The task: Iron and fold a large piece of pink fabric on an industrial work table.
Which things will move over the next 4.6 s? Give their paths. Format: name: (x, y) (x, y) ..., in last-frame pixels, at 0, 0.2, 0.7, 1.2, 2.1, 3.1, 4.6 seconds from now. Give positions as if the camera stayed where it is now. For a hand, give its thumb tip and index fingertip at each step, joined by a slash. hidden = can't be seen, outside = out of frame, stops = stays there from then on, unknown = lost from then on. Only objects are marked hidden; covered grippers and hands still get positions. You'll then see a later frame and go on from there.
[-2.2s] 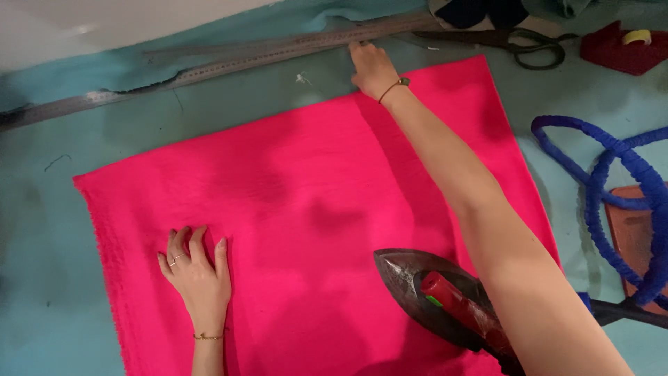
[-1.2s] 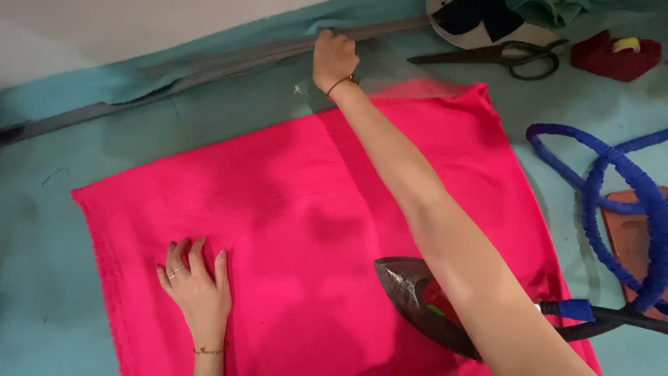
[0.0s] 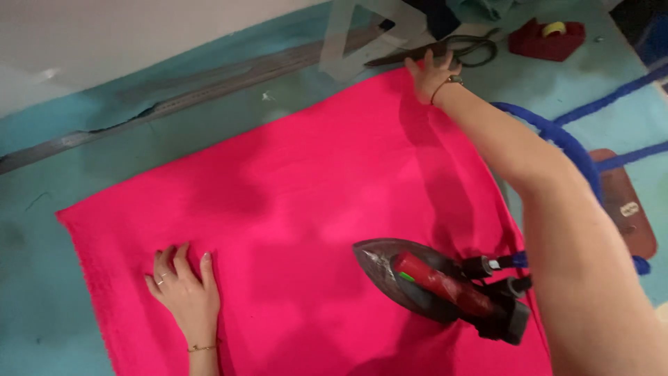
steam iron with red handle: (436, 284) (436, 284) (449, 321) (459, 241) (428, 158) (476, 208) (442, 176)
left hand: (207, 254)/(184, 245) (207, 258)/(183, 245) (369, 345)/(338, 309) outside (304, 301)/(274, 271) (302, 291)/(266, 269) (210, 298)/(175, 286)
right hand: (411, 96)/(401, 65) (412, 166)/(399, 158) (432, 356)/(443, 306) (448, 237)/(476, 233) (415, 128)/(442, 131) (485, 175)/(504, 173) (429, 147)/(450, 144)

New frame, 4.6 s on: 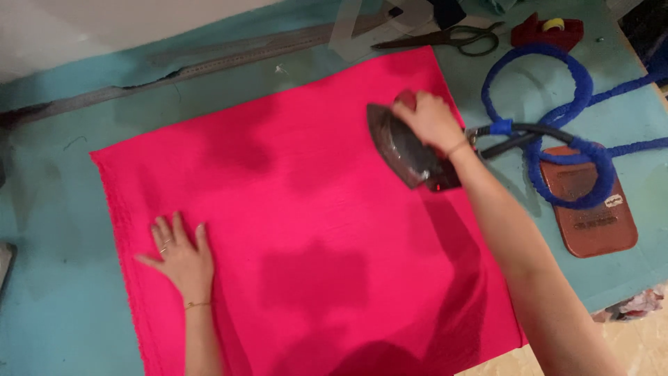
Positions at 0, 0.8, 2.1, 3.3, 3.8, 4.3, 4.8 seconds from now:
steam iron with red handle: (412, 144) (386, 116) (401, 163) (330, 127) (389, 127) (394, 182) (246, 172)
left hand: (204, 227)/(175, 215) (192, 227)/(166, 215) (197, 228)/(171, 218) (188, 238)/(162, 226) (184, 237)/(155, 225) (166, 245)/(141, 246) (157, 252)/(139, 260)
right hand: (394, 106)/(413, 107) (372, 65)/(394, 73) (378, 129)/(392, 131) (297, 95)/(320, 89) (366, 86)/(388, 90) (363, 166)/(383, 157) (198, 157)/(223, 143)

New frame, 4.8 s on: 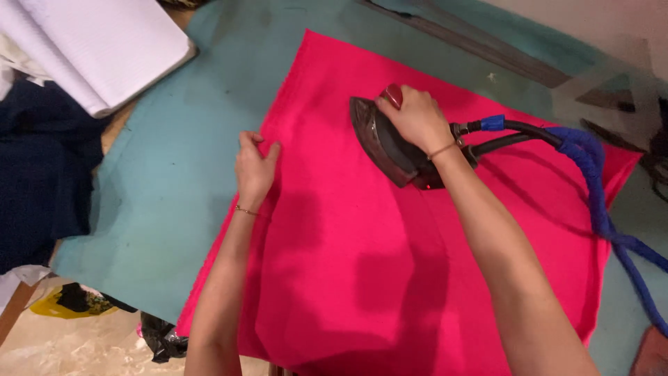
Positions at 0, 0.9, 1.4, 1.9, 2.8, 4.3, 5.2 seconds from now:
steam iron with red handle: (399, 141) (387, 117) (377, 107) (372, 113) (364, 108) (482, 231) outside
left hand: (276, 143)/(259, 137) (263, 136)/(255, 122) (260, 137)/(254, 124) (261, 135)/(258, 122) (267, 134)/(266, 121) (363, 260)/(348, 219) (369, 285)/(349, 241)
right hand: (379, 100)/(400, 104) (366, 74)/(393, 77) (355, 61)/(379, 71) (349, 73)/(371, 76) (336, 70)/(361, 71) (470, 216)/(480, 197) outside

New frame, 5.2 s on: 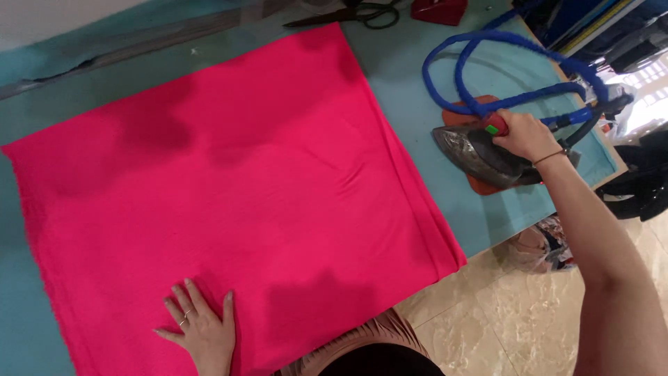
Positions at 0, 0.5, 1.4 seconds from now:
steam iron with red handle: (494, 155) (511, 146) (511, 146)
large pink fabric: (230, 204) (230, 204) (260, 215)
left hand: (233, 295)/(186, 282) (370, 288)/(361, 265) outside/(379, 333)
right hand: (491, 142)/(491, 120) (468, 179)/(483, 155) (401, 322)/(388, 312)

